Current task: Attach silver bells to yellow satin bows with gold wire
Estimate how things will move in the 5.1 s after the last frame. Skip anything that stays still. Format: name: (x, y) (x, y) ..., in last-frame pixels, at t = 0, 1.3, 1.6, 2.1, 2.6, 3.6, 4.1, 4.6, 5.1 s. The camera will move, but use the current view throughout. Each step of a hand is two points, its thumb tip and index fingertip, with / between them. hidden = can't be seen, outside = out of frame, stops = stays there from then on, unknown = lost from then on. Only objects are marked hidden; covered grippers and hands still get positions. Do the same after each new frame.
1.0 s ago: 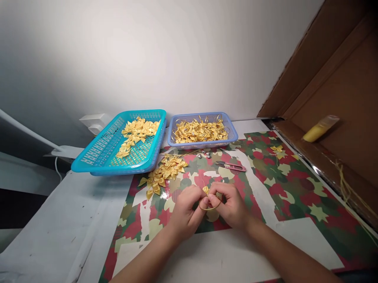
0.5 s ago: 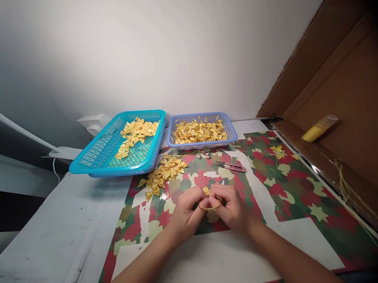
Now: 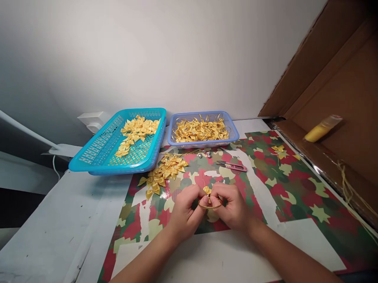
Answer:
yellow satin bow with gold loop and silver bell: (207, 192) (206, 191) (207, 194) (208, 193) (210, 196) (208, 197) (210, 201) (209, 198) (208, 197)
left hand: (207, 196)/(204, 208) (206, 195)/(204, 207) (209, 205)/(203, 200) (208, 199)/(203, 197) (206, 199)/(205, 199) (206, 188)/(200, 189) (209, 194)/(206, 196) (208, 195)/(206, 194) (214, 200)/(208, 200)
right hand: (210, 197)/(222, 208) (211, 196)/(216, 207) (216, 184)/(221, 192) (217, 183)/(222, 191) (214, 192)/(219, 198) (213, 186)/(217, 196) (214, 198)/(221, 204) (214, 196)/(219, 204) (213, 196)/(217, 206)

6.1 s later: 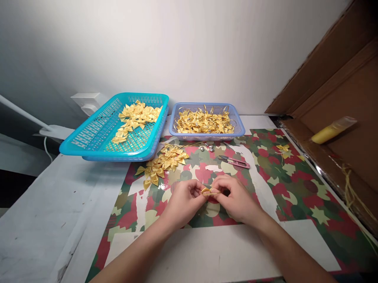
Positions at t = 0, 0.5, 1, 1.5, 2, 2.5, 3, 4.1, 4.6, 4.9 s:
yellow satin bow with gold loop and silver bell: (207, 192) (207, 193) (208, 194) (209, 196) (209, 199) (209, 197) (206, 187) (209, 186) (204, 184) (205, 185)
left hand: (211, 193)/(206, 197) (213, 194)/(209, 199) (209, 194)/(205, 199) (209, 201)/(206, 205) (210, 204)/(206, 208) (211, 201)/(206, 201) (207, 190)/(202, 192) (210, 186)/(206, 192) (207, 185)/(202, 191) (210, 186)/(202, 192)
right hand: (214, 191)/(218, 200) (212, 192)/(219, 201) (218, 199)/(229, 199) (215, 193)/(216, 203) (211, 194)/(215, 203) (215, 194)/(216, 203) (217, 191)/(215, 198) (235, 178)/(229, 179) (226, 190)/(222, 197) (217, 200)/(213, 204)

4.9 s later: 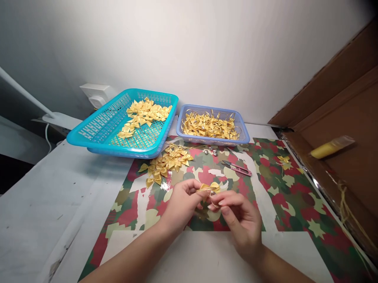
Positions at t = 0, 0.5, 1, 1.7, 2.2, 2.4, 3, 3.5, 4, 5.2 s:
yellow satin bow with gold loop and silver bell: (211, 189) (212, 190) (220, 207) (212, 190) (213, 190) (213, 190) (215, 194) (214, 193) (215, 193) (214, 197)
left hand: (215, 190)/(206, 196) (214, 191)/(205, 194) (222, 208)/(217, 208) (217, 191)/(207, 195) (215, 189)/(208, 194) (214, 192)/(209, 197) (213, 197)/(212, 200) (212, 197)/(211, 199) (214, 197)/(212, 200) (218, 203)/(208, 204)
right hand: (222, 205)/(220, 208) (226, 195)/(224, 199) (224, 186)/(223, 191) (220, 206)/(214, 202) (224, 195)/(220, 200) (225, 196)/(222, 203) (225, 198)/(222, 203) (225, 197)/(222, 203) (224, 197)/(222, 203) (219, 197)/(220, 205)

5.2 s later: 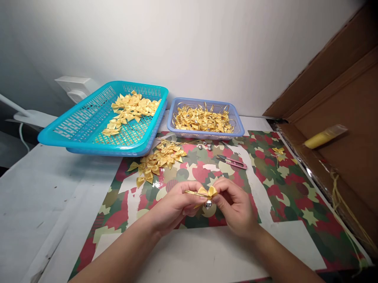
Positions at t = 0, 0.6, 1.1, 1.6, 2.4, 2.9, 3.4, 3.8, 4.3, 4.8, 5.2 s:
yellow satin bow with gold loop and silver bell: (207, 194) (208, 200) (208, 197) (207, 195) (206, 192) (203, 187) (204, 187) (204, 185) (202, 184) (206, 191) (207, 188)
left hand: (211, 200)/(201, 202) (209, 204)/(198, 205) (208, 203)/(199, 205) (212, 198)/(199, 202) (212, 193)/(195, 199) (206, 189)/(191, 195) (210, 187)/(198, 195) (203, 186)/(199, 193) (200, 187)/(199, 193) (202, 195)/(205, 199) (211, 189)/(202, 195)
right hand: (212, 194)/(214, 201) (212, 197)/(212, 204) (213, 195)/(213, 202) (217, 195)/(216, 204) (217, 194)/(214, 202) (208, 189)/(209, 195) (209, 189)/(207, 195) (210, 187)/(206, 186) (210, 200)/(204, 198) (214, 194)/(208, 198) (225, 196)/(218, 200)

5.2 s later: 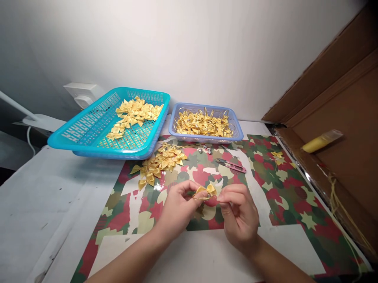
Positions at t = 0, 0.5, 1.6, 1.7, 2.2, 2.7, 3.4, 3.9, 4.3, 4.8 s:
left hand: (211, 191)/(202, 198) (212, 194)/(202, 199) (206, 201)/(204, 199) (207, 199)/(204, 197) (209, 192)/(205, 193) (209, 193)/(203, 189) (204, 186)/(203, 186) (211, 196)/(206, 189) (207, 188)/(207, 187) (207, 190)/(207, 188)
right hand: (224, 199)/(218, 202) (234, 203)/(231, 205) (218, 201)/(215, 208) (220, 198)/(217, 204) (215, 213)/(209, 216) (216, 195)/(211, 196) (215, 195)/(207, 196) (216, 194)/(209, 197) (217, 193)/(210, 195) (215, 194)/(209, 198)

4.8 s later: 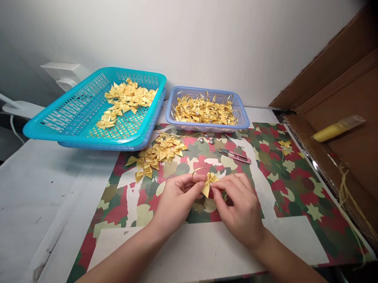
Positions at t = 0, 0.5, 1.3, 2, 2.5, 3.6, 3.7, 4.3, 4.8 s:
left hand: (209, 183)/(209, 180) (208, 182)/(208, 177) (208, 180)/(206, 183) (204, 185)/(205, 187) (205, 184)/(205, 191) (202, 185)/(202, 189) (203, 187)/(202, 191) (203, 184)/(204, 191) (203, 182)/(202, 192)
right hand: (218, 188)/(211, 192) (217, 186)/(211, 191) (214, 182)/(212, 188) (215, 183)/(212, 189) (215, 183)/(212, 190) (214, 183)/(212, 190) (214, 184)/(212, 191) (212, 187)/(209, 193) (210, 187)/(207, 191)

